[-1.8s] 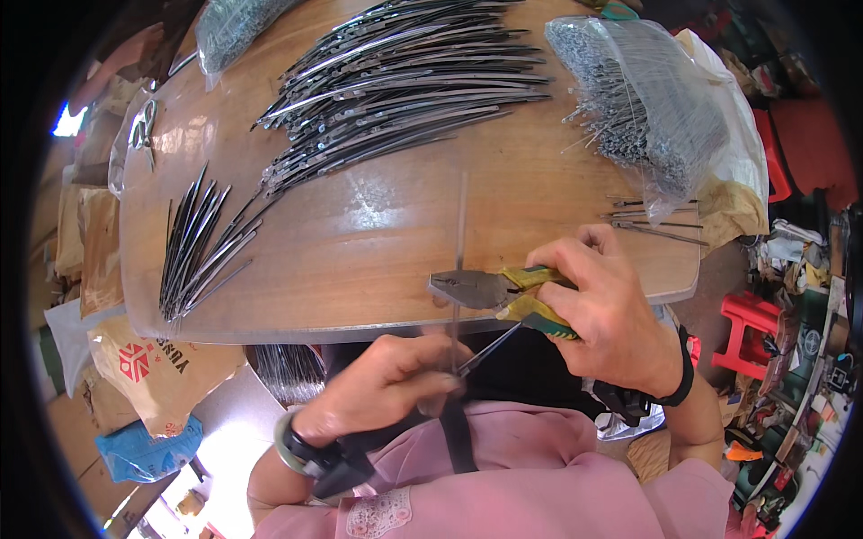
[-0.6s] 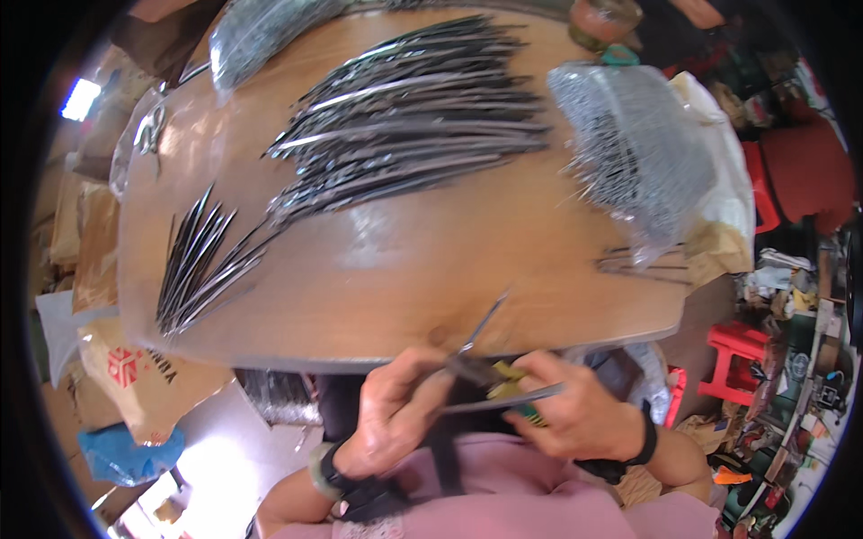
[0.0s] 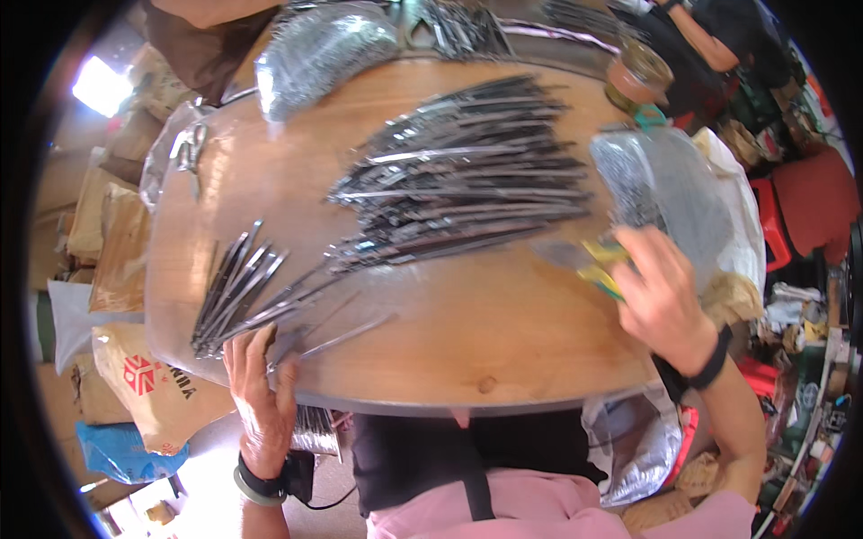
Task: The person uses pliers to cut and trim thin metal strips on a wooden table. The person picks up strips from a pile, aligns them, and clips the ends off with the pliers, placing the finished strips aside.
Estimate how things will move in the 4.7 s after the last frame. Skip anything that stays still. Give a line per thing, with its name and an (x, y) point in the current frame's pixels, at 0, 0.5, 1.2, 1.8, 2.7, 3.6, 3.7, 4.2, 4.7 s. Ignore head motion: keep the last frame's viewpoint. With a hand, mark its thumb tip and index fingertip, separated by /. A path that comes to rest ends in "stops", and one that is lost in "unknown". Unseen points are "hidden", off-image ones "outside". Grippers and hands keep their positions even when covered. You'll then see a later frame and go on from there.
yellow and green pliers: (587, 261) (801, 311) (673, 362) (641, 363) (638, 355) (697, 355) (618, 364) (524, 372) (530, 391)
hinged dark metal strip: hidden hidden (430, 280) (414, 290) (412, 262) (500, 385) (506, 386) (488, 387) (473, 402)
thin silver wire: hidden (668, 315) (608, 405) (570, 449) (537, 421) (570, 401) (548, 402) (508, 411) (478, 446)
left hand: (276, 355)/(270, 332) (393, 275)/(404, 255) (392, 297)/(405, 281) (373, 317)/(378, 285) (375, 290)/(378, 271) (500, 429)/(501, 420) (496, 428)/(498, 422) (492, 439)/(492, 431) (463, 441)/(488, 407)
right hand: (626, 290)/(629, 274) (715, 353)/(732, 331) (678, 390)/(667, 394) (637, 401)/(627, 397) (616, 394)/(611, 388) (641, 389)/(651, 378) (611, 389)/(617, 375) (574, 386)/(564, 371) (576, 407)/(566, 385)

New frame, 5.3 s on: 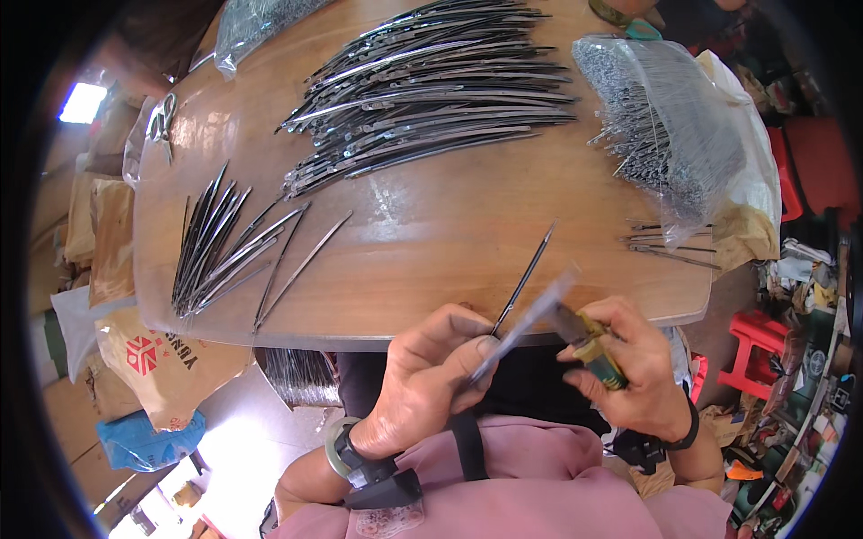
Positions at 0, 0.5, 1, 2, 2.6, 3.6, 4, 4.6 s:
yellow and green pliers: (585, 344) (517, 366) (597, 188) (679, 258) (671, 284) (610, 289) (529, 299) (576, 343)
hinged dark metal strip: (506, 330) (481, 358) (260, 263) hidden (262, 251) stops
hinged dark metal strip: hidden hidden hidden (402, 155) (391, 223) (489, 302) (473, 309) (501, 319)
thin silver wire: hidden hidden hidden (580, 262) (547, 395) (546, 335) (510, 350) hidden
left hand: (491, 340)/(501, 340) (478, 349)/(478, 343) (255, 306)/(248, 295) (330, 169)/(336, 146) (357, 323)/(357, 307) (492, 375)/(489, 372) (475, 379)/(485, 369) (512, 337)/(521, 359)
right hand: (580, 367)/(592, 337) (548, 397)/(554, 363) (628, 220)/(634, 204) (644, 288)/(651, 278) (669, 340)/(655, 335) (617, 320)/(625, 296) (573, 318)/(563, 304) (578, 346)/(591, 332)

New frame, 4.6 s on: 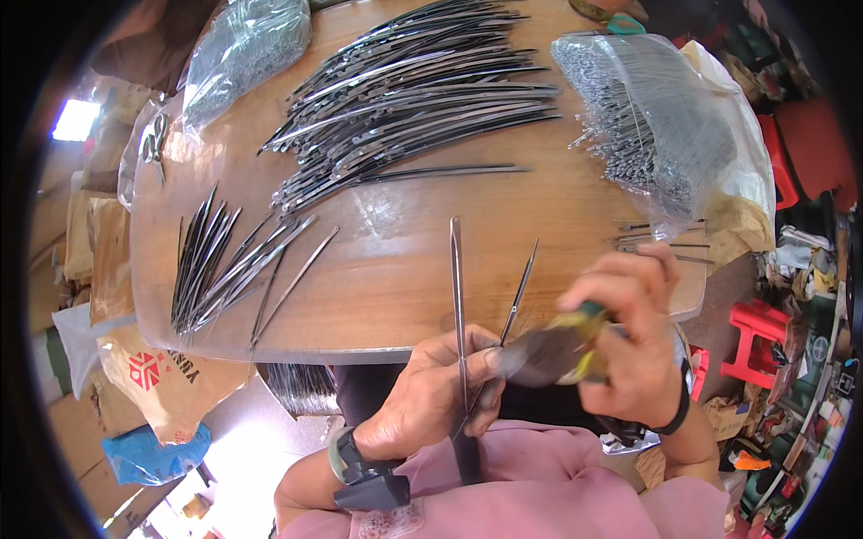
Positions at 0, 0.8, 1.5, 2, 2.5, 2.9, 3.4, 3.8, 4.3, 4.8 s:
yellow and green pliers: (560, 350) (530, 368) (599, 216) (615, 197) (627, 93) (592, 85) (587, 79) (596, 71) (586, 86) (618, 19)
hinged dark metal strip: (483, 330) (504, 353) (268, 260) (286, 263) hidden hidden hidden (246, 290) stops
left hand: (495, 347)/(506, 367) (479, 362)/(483, 360) (256, 301)/(252, 289) (281, 295)/(278, 280) (362, 229)/(367, 213) (372, 264)/(379, 249) (378, 278)/(383, 269) (387, 283)/(392, 271) (392, 288)/(395, 275) (402, 220)/(407, 193)
right hand: (562, 353)/(574, 339) (547, 404)/(550, 371) (642, 241)/(647, 232) (653, 221)/(659, 205) (630, 133)/(635, 122) (622, 130)/(624, 131) (618, 121)/(621, 116) (609, 99)/(619, 96) (618, 121)/(622, 115) (610, 69)/(618, 60)

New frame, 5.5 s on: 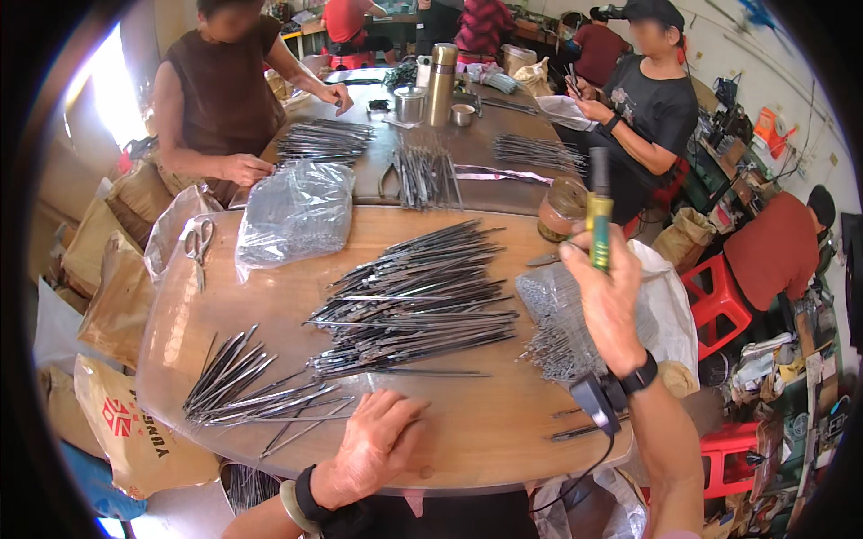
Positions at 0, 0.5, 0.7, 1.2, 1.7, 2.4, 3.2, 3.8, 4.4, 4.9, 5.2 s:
yellow and green pliers: (599, 213) (539, 413) (552, 431) (602, 417) (542, 441) (532, 443) (603, 409) (631, 408) (473, 460) (464, 467) (465, 481)
hinged dark metal strip: hidden hidden hidden hidden hidden hidden (393, 422) (426, 467) (430, 473) (413, 487) (414, 496)
thin silver wire: hidden (488, 456) (492, 471) (483, 490) (474, 506) (453, 507) (486, 469) (506, 473) (465, 497) (431, 517) (427, 527)
left hand: (418, 437)/(427, 408) (459, 476)/(466, 459) (453, 488)/(469, 471) (338, 394)/(340, 386) (349, 382)/(357, 357) (321, 360)/(333, 342) (379, 463)/(388, 458) (433, 501)/(434, 487) (450, 519)/(447, 517) (423, 512)/(443, 498) (452, 504)/(464, 486)
right hand: (562, 256)/(575, 253) (506, 455)/(505, 446) (518, 469)/(518, 463) (600, 441)/(595, 439) (537, 475)/(533, 473) (519, 479)/(516, 474) (570, 448)/(573, 441) (578, 458)/(588, 440) (513, 476)/(503, 461) (504, 482)/(492, 469) (508, 491)/(495, 478)

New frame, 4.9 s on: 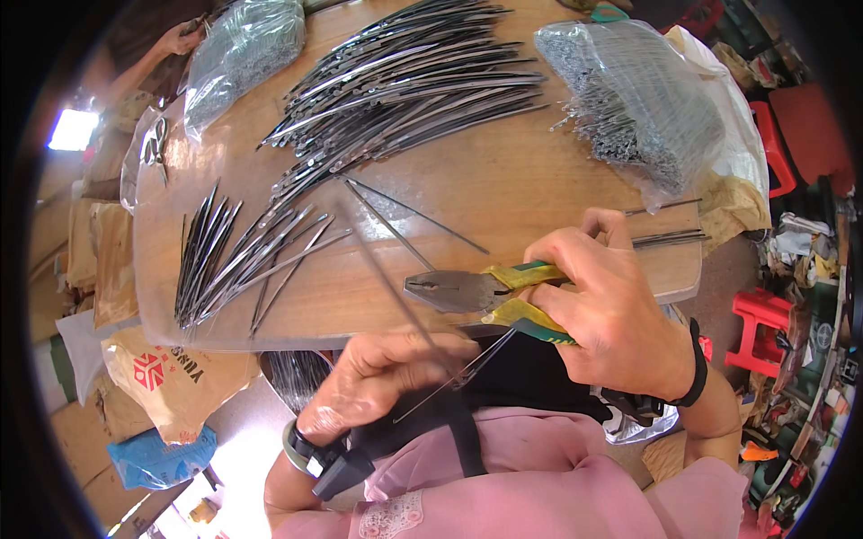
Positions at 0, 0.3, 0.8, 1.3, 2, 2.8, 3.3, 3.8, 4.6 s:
yellow and green pliers: (495, 296) (499, 318) (588, 297) (567, 332) (587, 280) (539, 350) (537, 349) (483, 337) (688, 210)
hinged dark metal strip: (429, 334) (429, 348) (447, 313) (488, 353) (465, 322) (504, 347) (510, 342) (365, 341) hidden
thin silver wire: (456, 377) (450, 395) hidden hidden hidden hidden hidden hidden hidden
left hand: (445, 370)/(471, 345) (482, 356)/(498, 325) (470, 328)/(481, 337) (473, 338)/(466, 325) (484, 339)/(497, 344) (482, 346)/(484, 340) (486, 347)/(492, 338) (351, 323)/(362, 322) (338, 220)/(350, 186)
right hand: (553, 318)/(536, 297) (559, 331)/(541, 312) (568, 334)/(572, 314) (557, 382)/(555, 341) (562, 343)/(562, 313) (546, 396)/(535, 356) (545, 383)/(533, 355) (501, 390)/(492, 347) (656, 267)/(634, 254)

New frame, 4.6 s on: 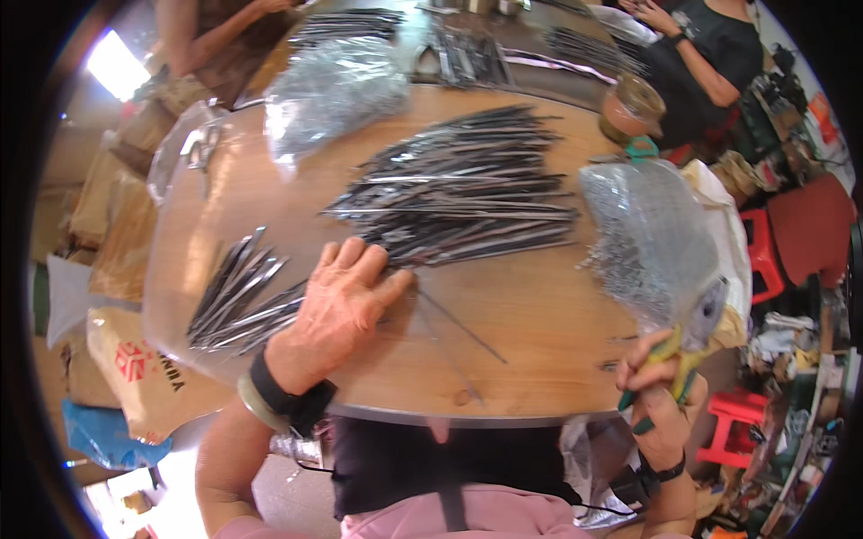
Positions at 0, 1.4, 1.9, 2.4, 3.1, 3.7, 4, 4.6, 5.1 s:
yellow and green pliers: (677, 353) (711, 320) (706, 337) (674, 383) (516, 386) (505, 437) (570, 439) (517, 436) (492, 415)
hinged dark metal strip: (456, 334) (467, 353) (482, 368) (491, 394) (474, 406) (502, 416) (514, 423) (503, 414) (436, 342)
thin silver wire: hidden (682, 307) (619, 324) (558, 429) (494, 427) hidden hidden hidden hidden
left hand: (388, 304)/(406, 277) (428, 385)/(426, 371) (485, 413)/(489, 405) (494, 436)/(493, 427) (472, 452)/(478, 443) (496, 430)/(506, 440) (494, 429)/(498, 428) (481, 420)/(476, 413) (454, 344)/(463, 351)
right hand: (645, 393)/(630, 381) (686, 309)/(701, 292) (668, 355)/(671, 344) (630, 422)/(636, 404) (555, 409)/(542, 390) (538, 440)/(535, 429) (561, 464)/(567, 440) (524, 469)/(525, 444) (483, 450)/(487, 428)

